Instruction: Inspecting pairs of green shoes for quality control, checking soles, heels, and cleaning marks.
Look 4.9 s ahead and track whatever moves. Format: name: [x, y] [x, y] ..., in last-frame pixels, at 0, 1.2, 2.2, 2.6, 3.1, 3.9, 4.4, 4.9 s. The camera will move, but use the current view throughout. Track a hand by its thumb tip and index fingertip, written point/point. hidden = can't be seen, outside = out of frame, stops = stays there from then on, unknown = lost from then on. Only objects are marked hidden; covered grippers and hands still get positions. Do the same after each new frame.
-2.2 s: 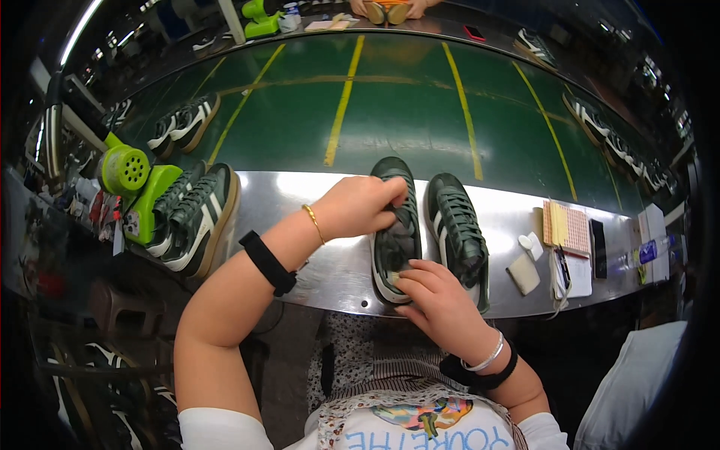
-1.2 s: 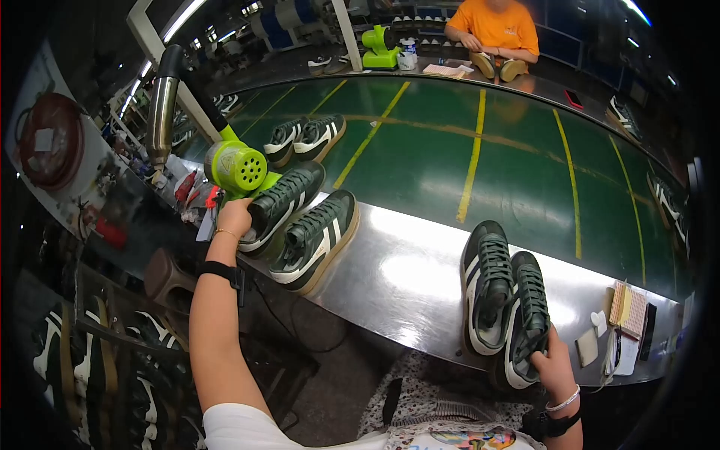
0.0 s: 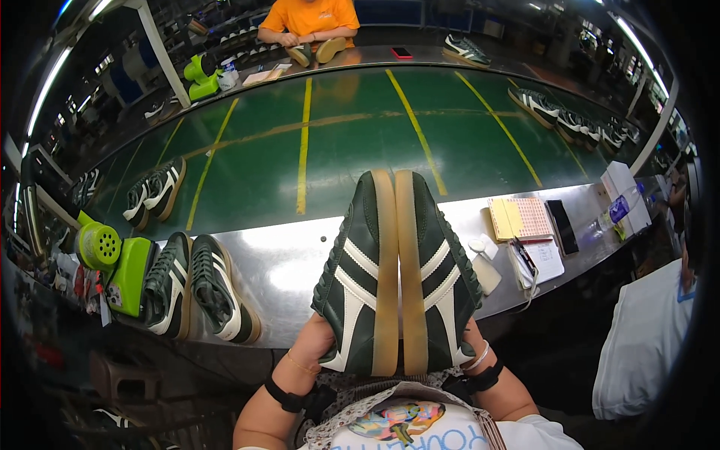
green sneaker with white stripes: [436, 272] [436, 260] [429, 249] [428, 249] [410, 265] [416, 278] [412, 256] [430, 245]
green sneaker with white stripes: [358, 272] [356, 266] [356, 253] [350, 254] [350, 269] [344, 285] [349, 265] [332, 256]
left hand: [349, 311]/[356, 291] [350, 336]/[332, 277] [357, 333]/[332, 281] [341, 326]/[335, 282] [354, 327]/[347, 283] [319, 278]/[331, 270] [330, 264]/[352, 254] [307, 262]/[328, 249]
right hand: [441, 322]/[433, 299] [438, 318]/[449, 275] [421, 326]/[447, 280] [435, 318]/[443, 283] [423, 321]/[420, 283] [443, 268]/[432, 259] [433, 249]/[408, 244] [465, 246]/[434, 238]

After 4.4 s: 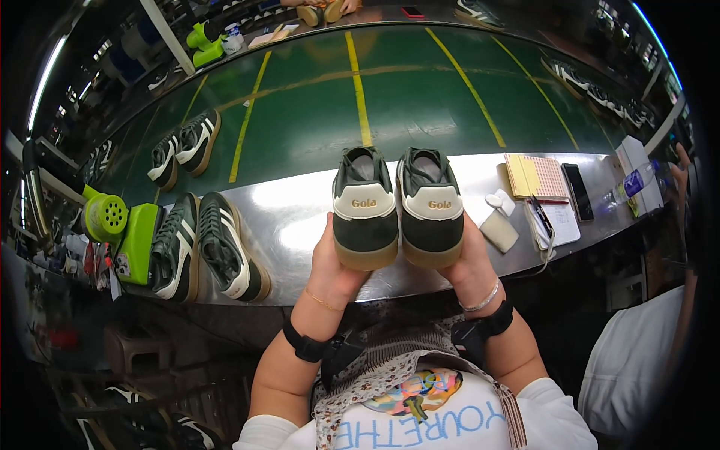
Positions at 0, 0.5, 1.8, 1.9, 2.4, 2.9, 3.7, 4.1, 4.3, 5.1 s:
green sneaker with white stripes: [429, 207] [447, 196] [485, 196] [485, 196] [487, 197] [447, 214] [436, 199] [435, 224] stops
green sneaker with white stripes: [364, 208] [346, 198] [310, 196] [307, 196] [308, 196] [340, 220] [362, 201] [363, 227] stops
left hand: [342, 215]/[366, 203] [319, 212]/[341, 198] unknown
right hand: [450, 200]/[425, 195] [484, 199]/[451, 189] [485, 221]/[482, 205] [485, 220]/[482, 205] [486, 223]/[482, 207] [477, 221]/[446, 212] [451, 250]/[441, 210] [454, 225]/[459, 200] [454, 221]/[449, 203] [451, 220]/[446, 203]

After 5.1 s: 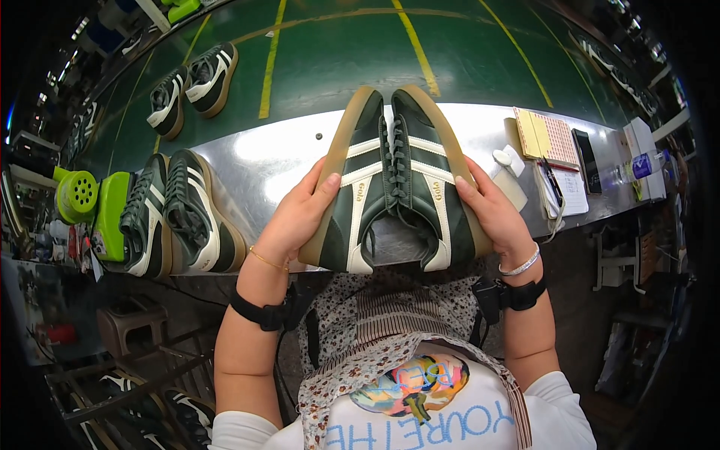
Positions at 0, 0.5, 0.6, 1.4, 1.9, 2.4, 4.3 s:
green sneaker with white stripes: [433, 182] [433, 181] [432, 180] [466, 192] [492, 227] [480, 159] hidden
green sneaker with white stripes: [350, 182] [352, 181] [351, 182] [349, 197] [329, 231] [379, 178] hidden
left hand: [335, 173]/[337, 160] [338, 175]/[338, 160] [339, 175]/[341, 160] [315, 252]/[306, 192] [268, 292]/[280, 222] [325, 216]/[319, 180] [258, 230]/[272, 229]
right hand: [458, 179]/[452, 157] [457, 182]/[451, 160] [457, 183]/[450, 159] [500, 253]/[491, 197] [535, 277]/[517, 218] [435, 211]/[443, 177] [570, 290]/[580, 283]

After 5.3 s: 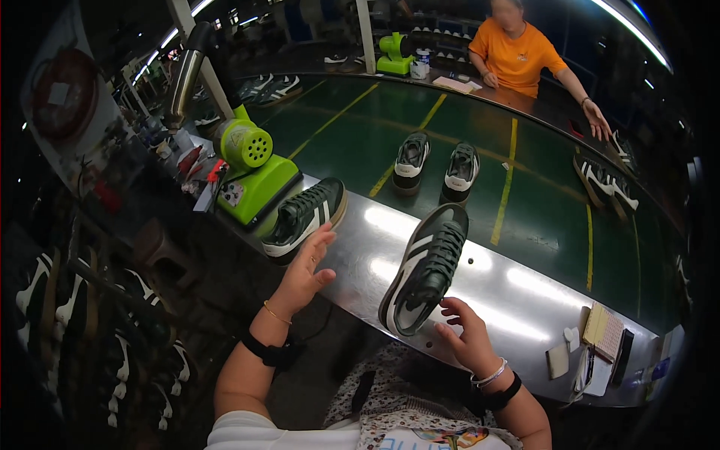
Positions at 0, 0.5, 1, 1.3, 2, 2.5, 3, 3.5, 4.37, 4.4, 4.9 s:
green sneaker with white stripes: [425, 268] [432, 270] [508, 312] [519, 319] [513, 327] [510, 335] [487, 351] [505, 336] [493, 319] stops
green sneaker with white stripes: [305, 218] [378, 210] [421, 271] [442, 285] [450, 299] [442, 306] [447, 274] stops
small white cleaning eraser: [568, 334] [568, 334] [568, 334] [568, 334] [568, 334] [568, 334] [568, 334] [565, 329] [516, 307] [514, 306] [515, 271]
left hand: [336, 274]/[334, 247] [328, 265]/[319, 249] [403, 281]/[416, 260] [420, 308]/[435, 292] [432, 326]/[442, 314] [424, 328]/[435, 310] [470, 342]/[475, 245] [498, 329]/[498, 262] [491, 336]/[492, 266] stops
right hand: [436, 329]/[445, 302] [441, 330]/[464, 294] [501, 343]/[531, 314] [511, 352]/[518, 327] [505, 362]/[499, 346] [500, 356]/[511, 333] [497, 373]/[489, 354] [564, 331]/[567, 329] [507, 299]/[514, 308] [506, 302]/[513, 311] [504, 286]/[510, 293]

